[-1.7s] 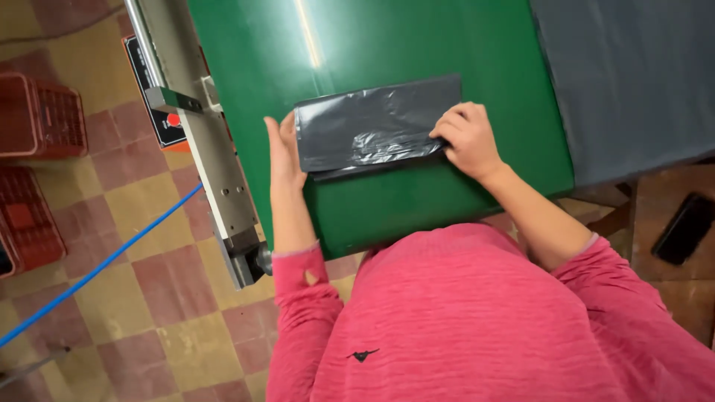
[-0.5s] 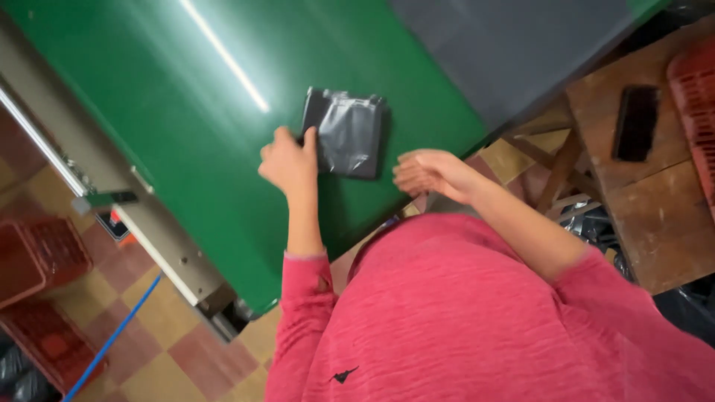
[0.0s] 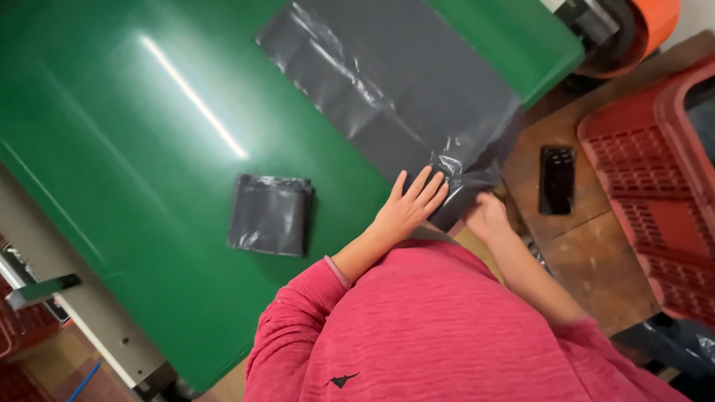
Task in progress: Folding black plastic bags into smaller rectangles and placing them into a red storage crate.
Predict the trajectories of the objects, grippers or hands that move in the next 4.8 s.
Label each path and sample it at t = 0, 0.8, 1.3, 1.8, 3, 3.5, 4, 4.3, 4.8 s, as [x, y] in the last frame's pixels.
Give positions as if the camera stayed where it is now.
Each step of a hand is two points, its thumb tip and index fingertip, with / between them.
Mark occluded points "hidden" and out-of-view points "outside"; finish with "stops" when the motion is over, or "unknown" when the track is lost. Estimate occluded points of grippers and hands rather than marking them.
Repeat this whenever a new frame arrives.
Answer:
black plastic bag: [270, 214] [270, 214] [270, 214] [270, 214] [270, 214] [297, 231] [331, 252] [539, 226] hidden
black plastic bag: [391, 95] [380, 78] [387, 91] [403, 115] [422, 148] [312, 220] [333, 245] [535, 222] [700, 265]
left hand: [429, 204]/[445, 183] [316, 76]/[298, 79] [322, 100]/[348, 93] [390, 171]/[366, 143] [385, 190]/[370, 187] [281, 229]/[257, 226] [330, 259]/[324, 252] [422, 269]/[418, 260] [443, 276]/[442, 269]
right hand: [474, 194]/[468, 176] [403, 1]/outside [397, 21]/[396, 7] [464, 121]/[453, 109] [427, 172]/[427, 144] [312, 237]/[318, 218] [350, 250]/[346, 215] [590, 244]/[586, 247] outside

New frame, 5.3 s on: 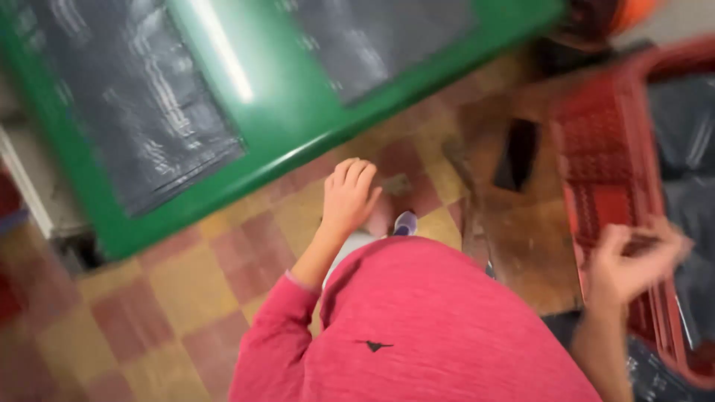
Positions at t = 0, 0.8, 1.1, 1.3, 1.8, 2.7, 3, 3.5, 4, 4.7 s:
black plastic bag: [134, 95] [177, 160] [151, 157] [143, 143] [185, 109] [196, 136] [198, 135] [249, 138] [242, 149] [236, 165]
black plastic bag: [380, 36] [380, 36] [380, 36] [380, 36] [380, 36] [380, 36] [380, 36] [380, 36] [380, 36] [390, 77]
left hand: [378, 191]/[371, 168] [198, 228]/[170, 194] [167, 252]/[164, 242] [152, 262]/[141, 253] [105, 67]/[96, 63] [72, 138]/[124, 126] [145, 178]/[124, 156] [185, 129]/[200, 153] [228, 156]/[200, 133] [378, 194]/[399, 177]
right hand: [619, 236]/[644, 223] [264, 213]/[239, 182] [272, 219]/[259, 217] [283, 224]/[274, 217] [201, 50]/[201, 40] [222, 144]/[204, 136] [224, 160]/[207, 141] [237, 176]/[227, 165] [314, 218]/[304, 215] [467, 192]/[488, 174]

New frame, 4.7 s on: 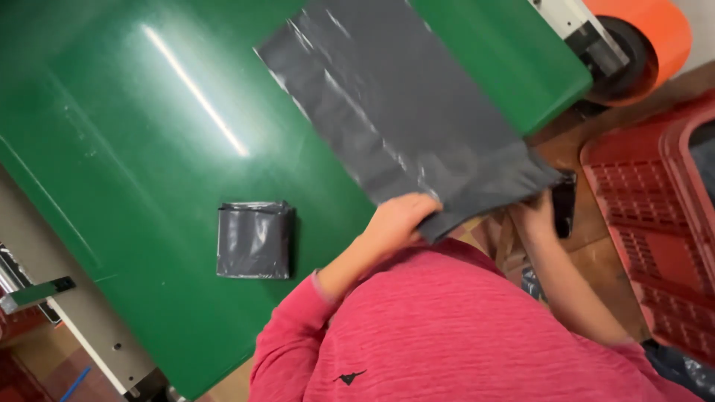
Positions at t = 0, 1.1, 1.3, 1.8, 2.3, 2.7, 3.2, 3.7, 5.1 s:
black plastic bag: [397, 112] [383, 107] [381, 135] [402, 141] [445, 134] [457, 128] [320, 218] [297, 229] hidden
left hand: [421, 230]/[437, 207] [330, 94]/[331, 91] [283, 130]/[323, 118] [369, 206]/[362, 186] [414, 106]/[410, 140] [435, 115]/[414, 111] [277, 246]/[257, 249] [266, 231]/[235, 228] [415, 306]/[404, 285]
right hand: [508, 195]/[523, 169] [402, 36]/[400, 21] [432, 99]/[426, 92] [446, 174]/[434, 153] [459, 173]/[459, 176] [474, 146]/[475, 139] [324, 233]/[327, 205] [293, 239]/[298, 205] outside

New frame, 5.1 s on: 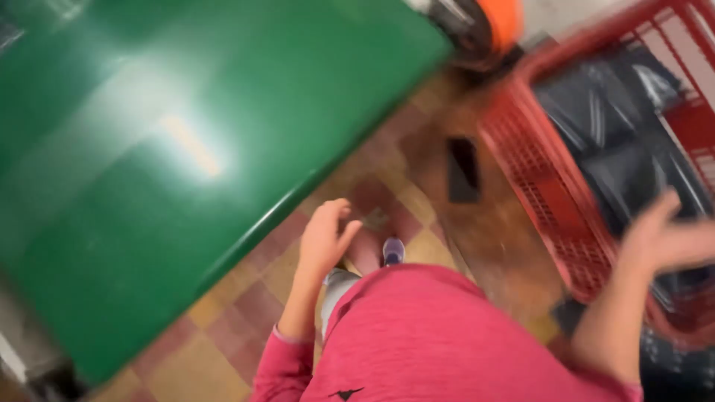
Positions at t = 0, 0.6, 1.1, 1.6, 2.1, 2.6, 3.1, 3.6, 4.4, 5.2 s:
black plastic bag: hidden [58, 187] [84, 233] [85, 230] [63, 214] [44, 220] [109, 203] [86, 221] [125, 246] [153, 247]
left hand: [358, 224]/[347, 204] [217, 275]/[203, 266] [127, 274]/[107, 252] [115, 272]/[113, 270] [130, 287]/[91, 264] [70, 314]/[50, 305] [36, 200]/[17, 193] outside/[61, 208] [149, 290]/[148, 285] [135, 241]/[99, 237]
right hand: [665, 209]/[705, 219] [288, 261]/[280, 244] [233, 249]/[237, 245] [176, 188]/[204, 197] [165, 213]/[172, 194] [231, 181]/[218, 211] [122, 143]/[95, 109] [127, 176]/[110, 173] [154, 297]/[127, 290] [226, 281]/[220, 273]

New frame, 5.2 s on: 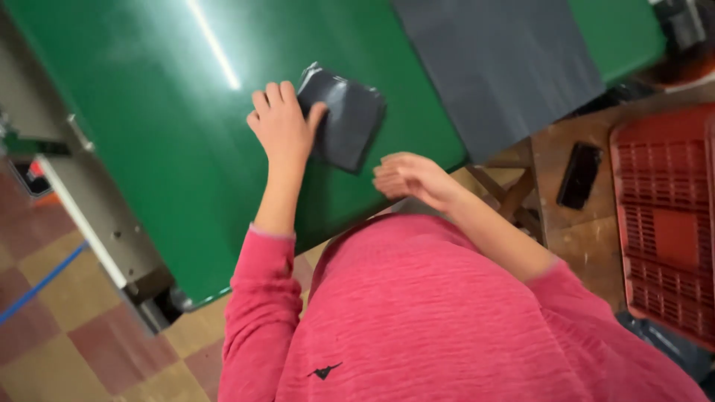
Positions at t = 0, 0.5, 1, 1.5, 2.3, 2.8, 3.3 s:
black plastic bag: [341, 117] [321, 110] stops
black plastic bag: [497, 65] [492, 20] outside outside [466, 13] [518, 32] [528, 30]
left hand: [324, 106]/[291, 95] [483, 142]/[494, 129] outside outside [435, 68]/[406, 29] [504, 6]/[493, 36] [514, 11]/outside
right hand: [399, 168]/[385, 161] [515, 159]/[510, 146] outside outside [529, 35]/[523, 25] [516, 88]/[502, 76] [545, 72]/[549, 67]

